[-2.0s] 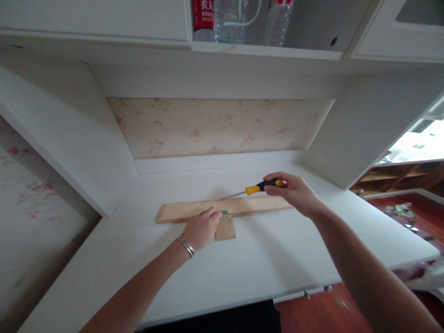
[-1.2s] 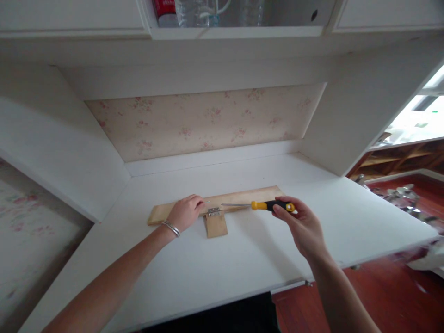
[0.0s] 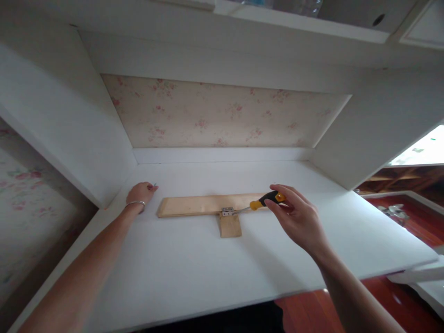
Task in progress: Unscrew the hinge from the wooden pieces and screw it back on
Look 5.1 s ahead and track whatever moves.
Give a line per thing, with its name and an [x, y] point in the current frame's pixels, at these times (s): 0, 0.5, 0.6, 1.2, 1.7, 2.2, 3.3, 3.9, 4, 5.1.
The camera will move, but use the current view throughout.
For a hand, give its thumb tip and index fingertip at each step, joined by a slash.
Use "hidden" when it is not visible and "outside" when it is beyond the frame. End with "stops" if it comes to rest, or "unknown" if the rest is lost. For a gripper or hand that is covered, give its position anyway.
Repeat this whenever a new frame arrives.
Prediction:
yellow and black screwdriver: [255, 205] [250, 204] [243, 206] [241, 196] [238, 193] [237, 193] [234, 191] [236, 194] stops
left hand: [156, 186]/[152, 188] [207, 228]/[206, 225] [216, 228]/[215, 224] [226, 216]/[224, 224] stops
right hand: [270, 202]/[269, 188] [263, 201]/[256, 186] [254, 203]/[246, 188] [242, 185]/[240, 175] [234, 182]/[245, 180] [237, 182]/[241, 177] [231, 185]/[234, 176] [235, 186]/[237, 177] [236, 188]/[235, 176] [235, 187]/[240, 178]

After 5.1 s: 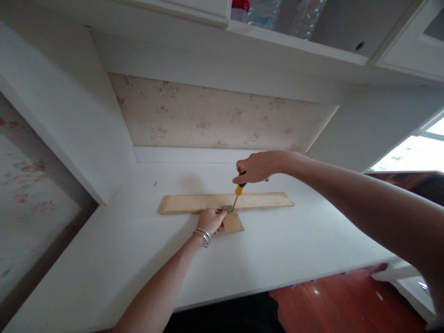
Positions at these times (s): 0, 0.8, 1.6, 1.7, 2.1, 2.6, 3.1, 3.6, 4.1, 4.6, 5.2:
right hand: [239, 183]/[243, 176] [238, 181]/[241, 178] [237, 182]/[238, 176] [237, 184]/[235, 175] [235, 185]/[233, 178] [230, 180]/[240, 176] [235, 182]/[239, 176] [237, 183]/[236, 174] [237, 181]/[245, 176] [235, 177]/[242, 172] [238, 184]/[239, 174]

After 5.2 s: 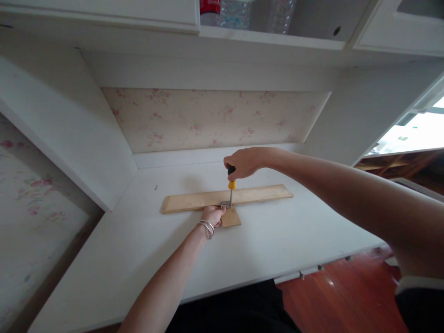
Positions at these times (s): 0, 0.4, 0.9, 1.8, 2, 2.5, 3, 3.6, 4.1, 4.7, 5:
right hand: [229, 180]/[230, 170] [228, 179]/[230, 170] [227, 173]/[232, 167] [231, 174]/[229, 165] [228, 171]/[235, 166] [231, 174]/[229, 164] [228, 169]/[235, 161] [230, 169]/[231, 162] [227, 168]/[238, 164] [233, 172]/[226, 163] [227, 170]/[229, 166]

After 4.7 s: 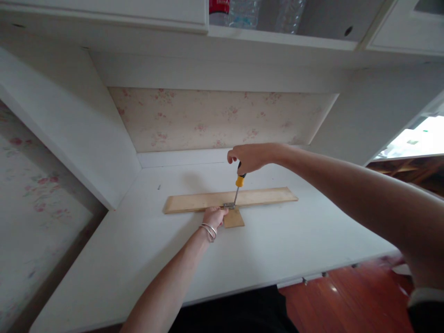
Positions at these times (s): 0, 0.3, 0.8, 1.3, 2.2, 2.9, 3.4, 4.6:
yellow and black screwdriver: [239, 181] [238, 181] [236, 181] [236, 181] [237, 181] [237, 181] [237, 181] [242, 173]
right hand: [237, 174]/[230, 164] [231, 171]/[234, 167] [236, 175]/[226, 165] [231, 173]/[234, 169] [236, 175]/[230, 170] [235, 173]/[228, 164] [233, 172]/[234, 169] [252, 164]/[241, 162]

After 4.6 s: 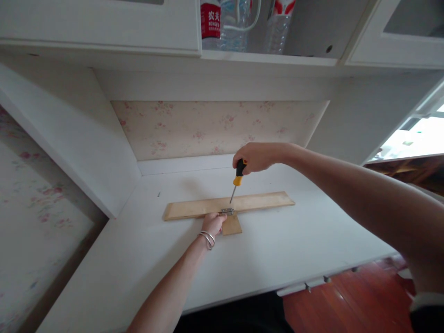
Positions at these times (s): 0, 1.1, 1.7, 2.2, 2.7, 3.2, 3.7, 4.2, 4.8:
yellow and black screwdriver: [237, 180] [273, 203] [276, 212] [267, 215] [265, 216] [266, 214] [245, 182] [234, 179] [227, 185]
small metal screw: [232, 212] hidden hidden [154, 194] [158, 194] stops
left hand: [227, 216]/[225, 222] [230, 213]/[235, 216] [214, 197]/[215, 198] [153, 194]/[153, 194] [156, 195]/[156, 195] [155, 194]/[155, 193] [215, 221]/[215, 221] [224, 217]/[224, 212] [224, 214]/[225, 218]
right hand: [246, 172]/[236, 170] [286, 215]/[284, 212] [293, 221]/[292, 218] [283, 222]/[282, 219] [282, 222]/[281, 220] [284, 217]/[285, 214] [256, 168]/[251, 166] [241, 159]/[235, 161] [227, 166]/[228, 171]

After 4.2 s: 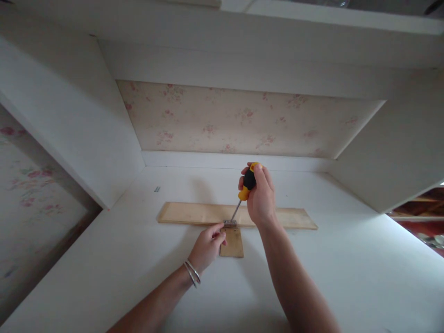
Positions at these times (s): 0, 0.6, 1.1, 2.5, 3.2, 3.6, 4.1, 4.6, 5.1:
yellow and black screwdriver: [244, 193] [234, 198] [225, 203] [230, 199] [230, 200] [230, 199] [225, 198] stops
left hand: [225, 233]/[225, 225] [225, 229]/[226, 234] [226, 229]/[225, 237] [226, 229]/[226, 236] [227, 231]/[226, 235] [227, 230]/[226, 235] [225, 230]/[225, 236] stops
right hand: [258, 167]/[249, 168] [237, 174]/[237, 180] [219, 184]/[221, 186] [227, 185]/[232, 171] [232, 184]/[231, 170] [229, 182]/[231, 172] [216, 184]/[226, 182] [215, 186]/[233, 186] [217, 186]/[234, 185]

